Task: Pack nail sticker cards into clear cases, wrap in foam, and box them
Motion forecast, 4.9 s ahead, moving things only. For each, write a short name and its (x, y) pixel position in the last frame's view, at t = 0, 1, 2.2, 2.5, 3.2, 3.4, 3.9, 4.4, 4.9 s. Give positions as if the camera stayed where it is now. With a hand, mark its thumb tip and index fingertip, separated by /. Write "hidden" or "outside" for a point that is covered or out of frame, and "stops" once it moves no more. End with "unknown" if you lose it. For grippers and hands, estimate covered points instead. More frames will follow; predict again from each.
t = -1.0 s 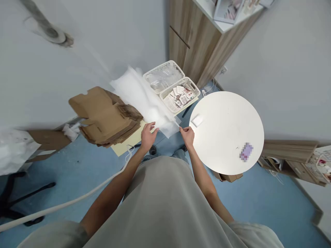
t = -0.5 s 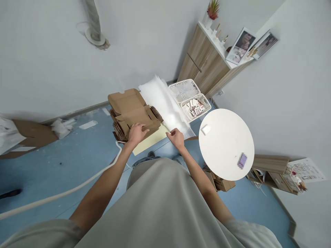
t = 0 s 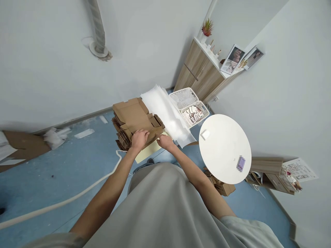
brown cardboard mailer box: (138, 121) (207, 113) (220, 151) (219, 151) stops
left hand: (148, 132)/(149, 134) (195, 130)/(205, 127) (207, 155)/(211, 153) (206, 152)/(209, 149) (206, 150)/(208, 146) (208, 147)/(209, 145) (209, 148)/(208, 146) (209, 148)/(207, 149) (209, 149)/(207, 150)
right hand: (158, 140)/(156, 135) (221, 121)/(216, 125) (225, 163)/(226, 163) (221, 151)/(226, 150) (210, 161)/(220, 151) (211, 161)/(220, 150) (213, 158)/(220, 150) (212, 159)/(220, 150) (218, 157)/(224, 152)

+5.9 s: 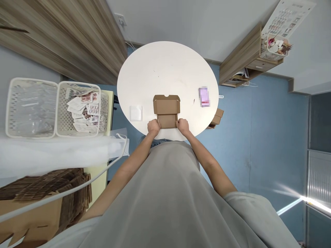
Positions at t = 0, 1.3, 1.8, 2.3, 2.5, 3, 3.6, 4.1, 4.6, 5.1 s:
white foam-wrapped packet: (136, 113) (138, 113) (158, 120) (168, 121) (168, 121) (168, 122) (167, 119) (167, 119) (167, 119) hidden
left hand: (158, 124)/(159, 125) (139, 117)/(132, 115) (155, 123)/(153, 119) (163, 121)/(161, 119) (162, 122)/(162, 121) (162, 123)/(164, 120) (160, 106)/(155, 97) (157, 103)/(156, 98) (157, 111)/(158, 106) (157, 129)/(160, 123)
right hand: (178, 122)/(178, 124) (179, 118)/(180, 123) (165, 120)/(165, 111) (173, 120)/(173, 122) (173, 121)/(173, 123) (173, 121)/(173, 122) (176, 106)/(179, 102) (178, 105)/(179, 101) (180, 115)/(178, 111) (177, 130)/(178, 124)

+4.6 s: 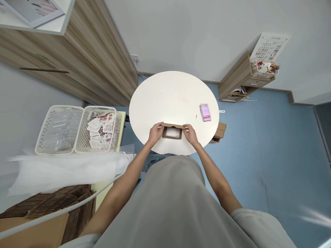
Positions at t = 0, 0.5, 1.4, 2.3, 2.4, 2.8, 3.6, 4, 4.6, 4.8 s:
brown cardboard mailer box: (173, 131) (174, 134) (174, 138) (175, 135) (175, 136) (176, 137) (175, 138) (178, 137) (181, 148) (187, 156)
left hand: (163, 127)/(164, 123) (163, 143)/(165, 138) (164, 143)/(165, 140) (165, 142)/(167, 139) (166, 143)/(168, 140) (167, 137)/(167, 134) (168, 138)/(167, 135) (170, 141)/(168, 137) (175, 154)/(172, 151) (180, 162)/(177, 159)
right hand: (184, 129)/(182, 126) (182, 144)/(183, 138) (184, 144)/(183, 144) (184, 143)/(183, 140) (184, 143)/(183, 139) (186, 137)/(185, 134) (185, 137)/(184, 135) (187, 140)/(186, 136) (188, 151)/(191, 150) (196, 162)/(199, 159)

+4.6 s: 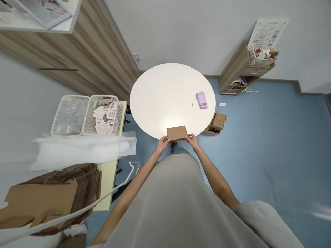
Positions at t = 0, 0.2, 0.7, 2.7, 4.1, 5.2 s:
brown cardboard mailer box: (177, 133) (183, 140) (201, 149) (208, 120) hidden hidden
left hand: (171, 138)/(169, 136) (176, 146)/(174, 144) (192, 154)/(190, 150) (209, 124)/(207, 124) (132, 148)/(135, 143) (57, 129)/(70, 128)
right hand: (184, 135)/(187, 135) (191, 144)/(194, 143) (210, 155)/(211, 155) unknown

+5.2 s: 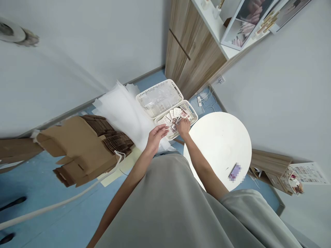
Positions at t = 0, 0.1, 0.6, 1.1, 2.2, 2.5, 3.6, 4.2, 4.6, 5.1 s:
nail sticker card: (178, 124) (178, 124) (170, 140) (193, 178) (230, 180) (232, 181) (236, 179) (236, 181) (236, 181) (239, 182)
left hand: (166, 128)/(166, 125) (165, 129)/(164, 126) (164, 147)/(164, 143) (190, 179)/(189, 174) (230, 186)/(223, 171) (230, 181)/(223, 174) (233, 185)/(228, 175) (234, 181)/(227, 171) (233, 175)/(226, 171) (237, 182)/(233, 169)
right hand: (177, 124)/(180, 120) (176, 125)/(180, 121) (172, 137)/(177, 134) (198, 184)/(195, 177) (239, 183)/(232, 182) (243, 184)/(236, 183) (243, 183)/(238, 182) (247, 185)/(241, 183) (247, 191)/(239, 188) (242, 193)/(238, 188)

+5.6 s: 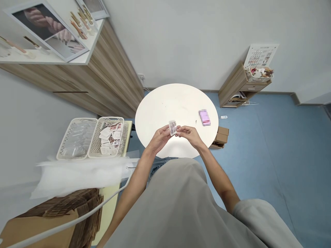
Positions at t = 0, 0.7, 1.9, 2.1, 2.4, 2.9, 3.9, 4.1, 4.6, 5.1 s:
nail sticker card: (173, 127) (172, 125) (154, 137) (150, 138) (149, 137) (142, 138) (127, 143) (127, 143) hidden hidden
clear plastic case: hidden hidden hidden hidden hidden hidden (77, 152) (78, 152) (106, 145) (150, 136)
left hand: (172, 129)/(176, 126) (177, 131)/(170, 122) (150, 139)/(151, 138) (146, 140)/(147, 139) (136, 139)/(138, 138) (91, 144)/(94, 142) (76, 149)/(73, 146) (75, 151)/(74, 147) (94, 146)/(100, 143) (146, 134)/(147, 133)
right hand: (176, 133)/(177, 132) (177, 127)/(178, 130) (156, 142)/(154, 134) (154, 143)/(151, 135) (152, 144)/(150, 131) (111, 142)/(107, 127) unknown

